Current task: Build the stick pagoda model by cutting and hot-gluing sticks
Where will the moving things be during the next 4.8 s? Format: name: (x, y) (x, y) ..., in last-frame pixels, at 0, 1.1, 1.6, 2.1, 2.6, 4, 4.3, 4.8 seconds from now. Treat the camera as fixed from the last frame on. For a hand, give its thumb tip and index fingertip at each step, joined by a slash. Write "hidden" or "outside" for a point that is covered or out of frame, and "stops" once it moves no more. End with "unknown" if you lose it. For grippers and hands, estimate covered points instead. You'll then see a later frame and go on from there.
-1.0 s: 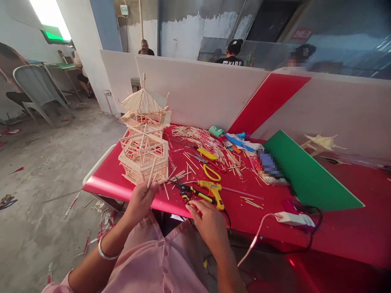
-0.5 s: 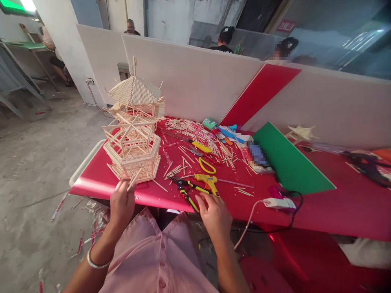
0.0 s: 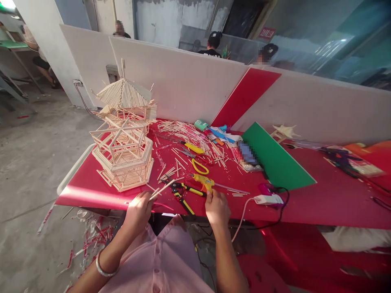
bunch of wooden sticks: (161, 191) (180, 181) (163, 166) (171, 170) (172, 167) (160, 167) (163, 168) (166, 171)
yellow hot glue gun: (206, 183) (202, 159) stops
black and yellow cutting pliers: (180, 190) (182, 184) (197, 174) stops
left hand: (152, 196)/(155, 200) (171, 183)/(174, 183) (167, 167)/(169, 176) (172, 179)/(176, 180) (171, 177)/(175, 174) (165, 181)/(167, 190) (167, 181)/(167, 191) (164, 182)/(167, 188)
right hand: (210, 191)/(211, 190) (184, 193)/(186, 182) (178, 184)/(172, 183) (171, 176)/(170, 169) (169, 168)/(167, 172) (168, 164)/(172, 173) (169, 163)/(165, 168) (161, 175)/(159, 178)

